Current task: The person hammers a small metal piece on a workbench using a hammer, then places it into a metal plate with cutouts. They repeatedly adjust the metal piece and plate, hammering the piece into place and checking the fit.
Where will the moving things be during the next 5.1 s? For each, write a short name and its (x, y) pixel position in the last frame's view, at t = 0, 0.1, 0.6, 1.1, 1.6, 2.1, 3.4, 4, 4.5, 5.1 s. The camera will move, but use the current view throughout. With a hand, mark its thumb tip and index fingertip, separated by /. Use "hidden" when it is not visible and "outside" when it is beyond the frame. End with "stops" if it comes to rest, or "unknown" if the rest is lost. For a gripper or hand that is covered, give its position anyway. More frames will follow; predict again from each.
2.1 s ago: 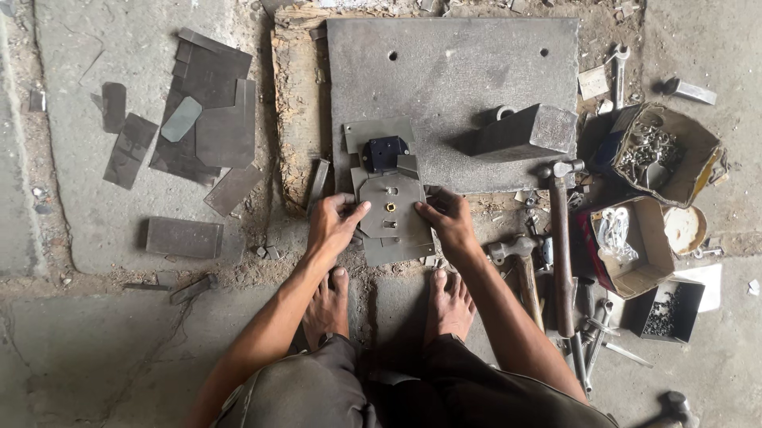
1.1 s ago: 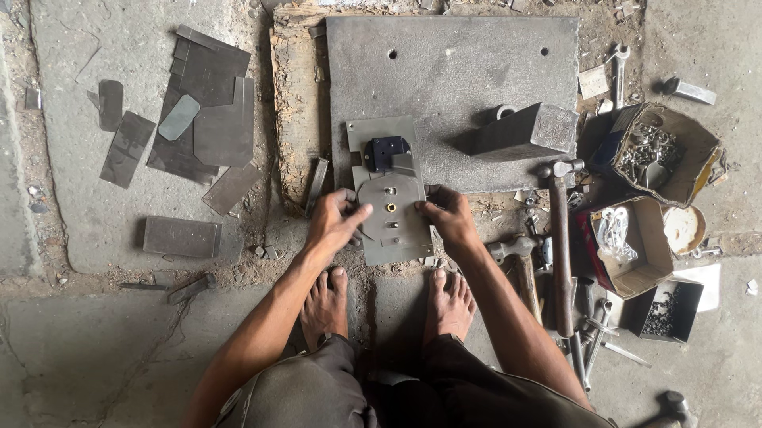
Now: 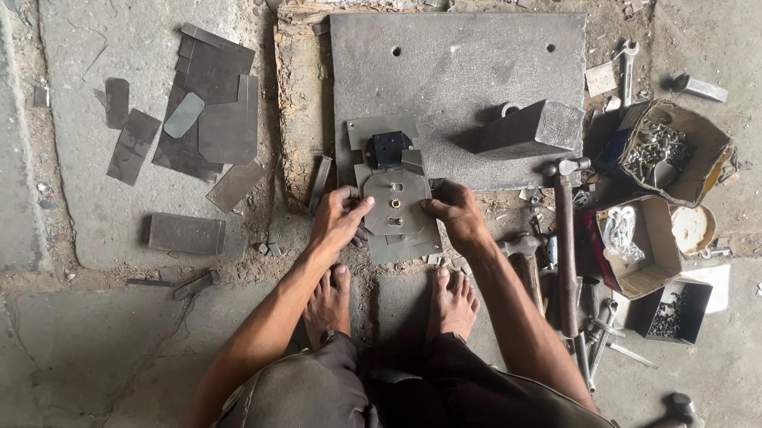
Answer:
rectangular metal plate with black lock: (393, 189) (393, 190) (393, 187) (394, 186) (394, 183) (388, 176) (390, 175) (384, 174) (376, 172) (396, 187)
rounded metal plate with three cutouts: (395, 202) (395, 203) (396, 201) (397, 200) (394, 196) (392, 194) (390, 204) (386, 201) (377, 196) (378, 215)
hammer with pale wooden handle: (531, 281) (531, 281) (531, 281) (531, 281) (531, 281) (531, 281) (546, 292) (547, 286) (548, 262) (560, 287)
left hand: (370, 199)/(367, 202) (371, 200)/(368, 203) (373, 206)/(365, 202) (373, 199)/(368, 201) (389, 192)/(350, 180) (387, 188)/(349, 171) (388, 200)/(366, 184) (385, 196)/(363, 181) (372, 195)/(338, 170) (365, 207)/(379, 203)
right hand: (424, 204)/(421, 194) (422, 203)/(421, 195) (423, 200)/(420, 190) (424, 201)/(421, 187) (421, 198)/(417, 188) (420, 196)/(416, 183) (565, 286)/(567, 280) (555, 293)/(557, 270) (540, 278)/(526, 257) (471, 190)/(461, 197)

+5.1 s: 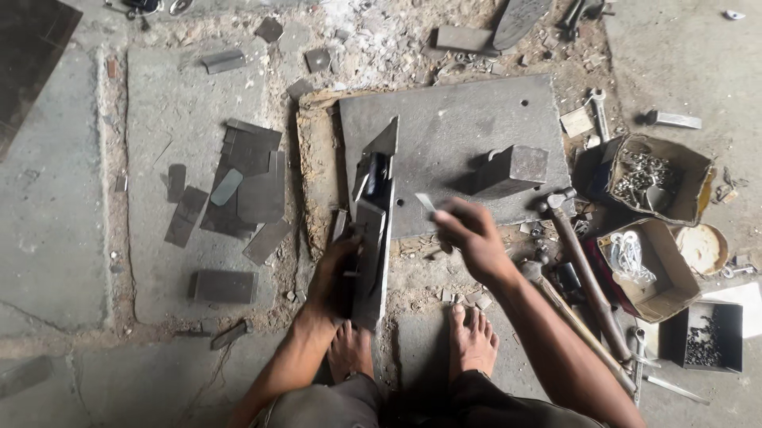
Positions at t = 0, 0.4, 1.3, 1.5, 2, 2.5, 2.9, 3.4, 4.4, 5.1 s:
rectangular metal plate with black lock: (377, 220) (354, 234) (394, 233) (394, 191) (400, 186) (386, 211) (383, 196) (387, 182) (392, 186) (388, 188)
rounded metal plate with three cutouts: (366, 244) (369, 249) (378, 262) (395, 217) (395, 209) (387, 237) (384, 215) (395, 195) stops
small silver key: (426, 203) (383, 194) hidden hidden hidden hidden hidden hidden hidden hidden
left hand: (354, 237)/(366, 234) (341, 247)/(364, 242) (370, 248)/(376, 228) (389, 206)/(362, 183) (385, 203)/(338, 186) (379, 228)/(347, 206) (378, 209)/(338, 196) (386, 188)/(344, 187) (388, 195)/(367, 189) (385, 193)/(360, 187)
right hand: (439, 217)/(434, 225) (397, 209)/(396, 210) (416, 194)/(416, 200) (413, 154)/(408, 161) (407, 151)/(397, 156) (417, 174)/(406, 174) (409, 165)/(403, 159) (386, 203)/(383, 191) (392, 202)/(389, 192) (383, 214)/(380, 205)

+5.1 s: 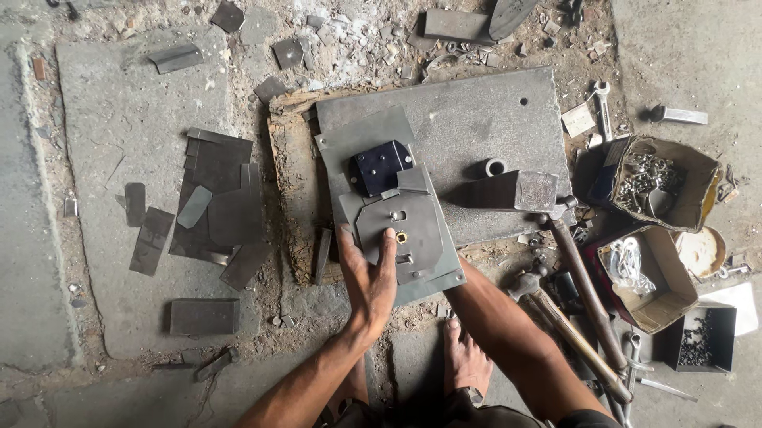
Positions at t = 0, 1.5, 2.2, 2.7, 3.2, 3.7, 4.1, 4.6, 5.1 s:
rectangular metal plate with black lock: (391, 207) (450, 281) (384, 232) (382, 235) (383, 237) (390, 240) (385, 236) (392, 244) (391, 241)
rounded metal plate with three cutouts: (400, 235) (445, 302) (388, 247) (387, 248) (389, 250) (397, 254) (389, 250) (395, 257) (396, 257)
left hand: (391, 232)/(360, 218) (434, 291)/(408, 259) (362, 253)/(346, 227) (362, 249)/(360, 242) (365, 249)/(363, 247) (379, 275)/(353, 239) (364, 248)/(361, 257) (374, 254)/(366, 253) (369, 255)/(356, 264)
right hand: (384, 225)/(380, 215) (435, 264)/(436, 253) (422, 240)/(419, 228) (426, 252)/(424, 242) (423, 251)/(424, 235) (420, 235)/(427, 240) (419, 249)/(420, 235) (422, 257)/(424, 238) (423, 260)/(429, 251)

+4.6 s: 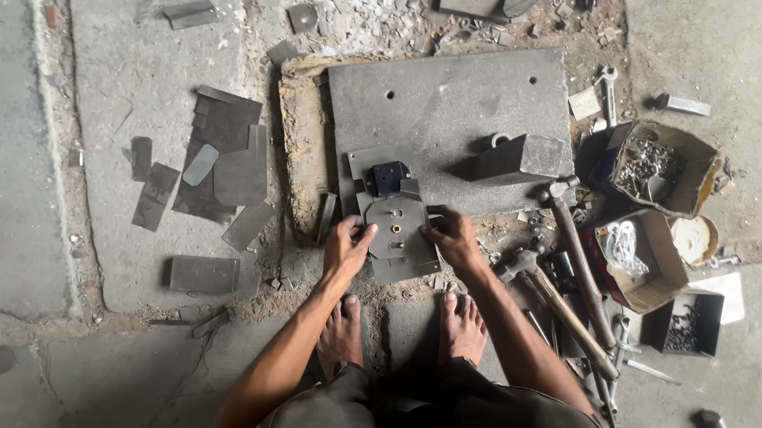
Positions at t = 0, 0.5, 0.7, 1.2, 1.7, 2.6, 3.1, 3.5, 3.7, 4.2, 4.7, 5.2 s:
rounded metal plate with three cutouts: (395, 227) (395, 228) (394, 229) (396, 228) (346, 192) (327, 187) (389, 222) stops
left hand: (374, 223)/(366, 222) (369, 224)/(355, 233) (367, 227)/(357, 231) (374, 237)/(366, 231) (325, 212)/(319, 205) (304, 205)/(295, 192) (365, 232)/(361, 222) (371, 229)/(369, 224) (372, 227)/(367, 222) (371, 225)/(366, 217) (375, 229)/(353, 217) (375, 225)/(366, 222)
right hand: (422, 227)/(425, 209) (423, 231)/(428, 223) (425, 232)/(427, 226) (414, 236)/(415, 235) (412, 237)/(411, 220) (399, 236)/(392, 223) (425, 223)/(420, 213) (424, 223)/(426, 216) (424, 223)/(426, 214) (423, 223)/(425, 213) (426, 220)/(432, 215) (418, 223)/(428, 225)

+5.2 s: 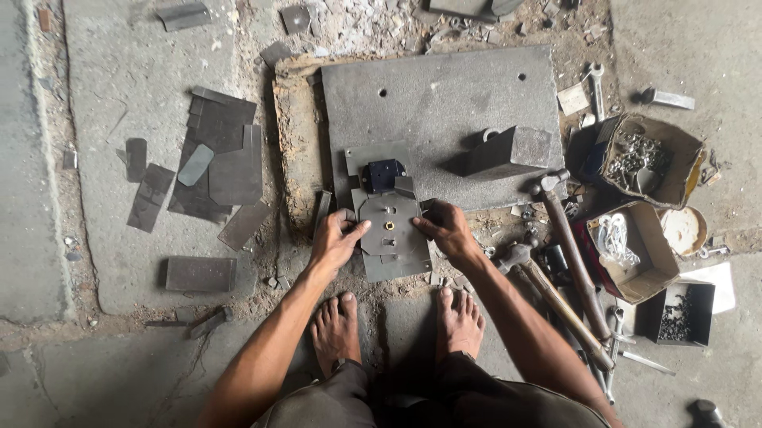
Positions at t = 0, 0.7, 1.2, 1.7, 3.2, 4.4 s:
rectangular metal plate with black lock: (387, 212) (471, 330) (567, 397) (457, 232) (411, 251) (426, 246)
rounded metal plate with three cutouts: (389, 224) hidden hidden hidden hidden (430, 260)
left hand: (370, 224)/(361, 222) (371, 379)/(352, 341) outside/(373, 422) (391, 243)/(365, 240) (369, 240)/(364, 236) (422, 302)/(420, 257)
right hand: (413, 221)/(423, 223) (570, 339)/(573, 328) (686, 405)/(683, 381) (524, 211)/(549, 242) (449, 225)/(440, 224) (446, 279)/(436, 260)

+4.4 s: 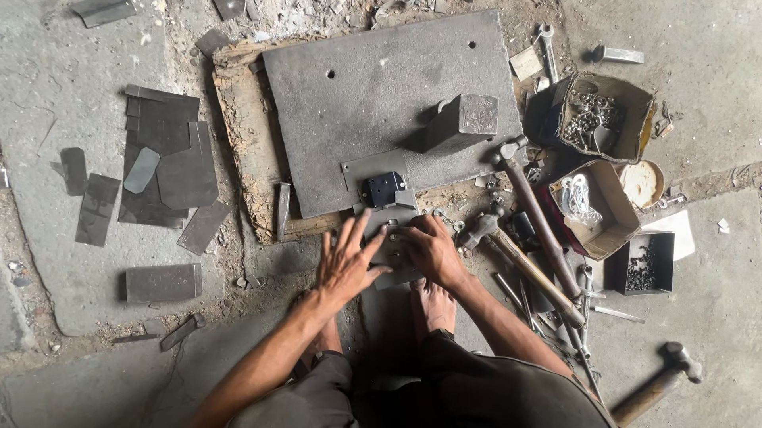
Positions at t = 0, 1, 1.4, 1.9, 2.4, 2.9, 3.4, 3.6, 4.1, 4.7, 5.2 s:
rectangular metal plate with black lock: (387, 218) (387, 218) (387, 218) (387, 218) (387, 218) (387, 218) (385, 200) (390, 243) (383, 256) (383, 230) (395, 238)
rounded metal plate with three cutouts: (392, 233) (391, 236) (391, 235) (391, 235) (391, 236) (390, 236) (386, 227) hidden hidden hidden (399, 250)
left hand: (389, 275)/(382, 231) (388, 276)/(383, 232) (388, 276)/(382, 232) (388, 275)/(382, 232) (388, 274)/(383, 232) (377, 250)/(377, 227) (361, 233)/(351, 227) (322, 210)/(322, 207) (283, 294)/(250, 310) (344, 226)/(321, 216) (380, 256)/(367, 261)
right hand: (409, 250)/(397, 232) (398, 248)/(395, 233) (396, 247)/(395, 232) (397, 248)/(395, 233) (400, 247)/(395, 233) (410, 231)/(414, 223) (413, 228)/(423, 218) (431, 188)/(443, 182) (482, 230)/(530, 269) (450, 212)/(440, 198) (423, 250)/(427, 239)

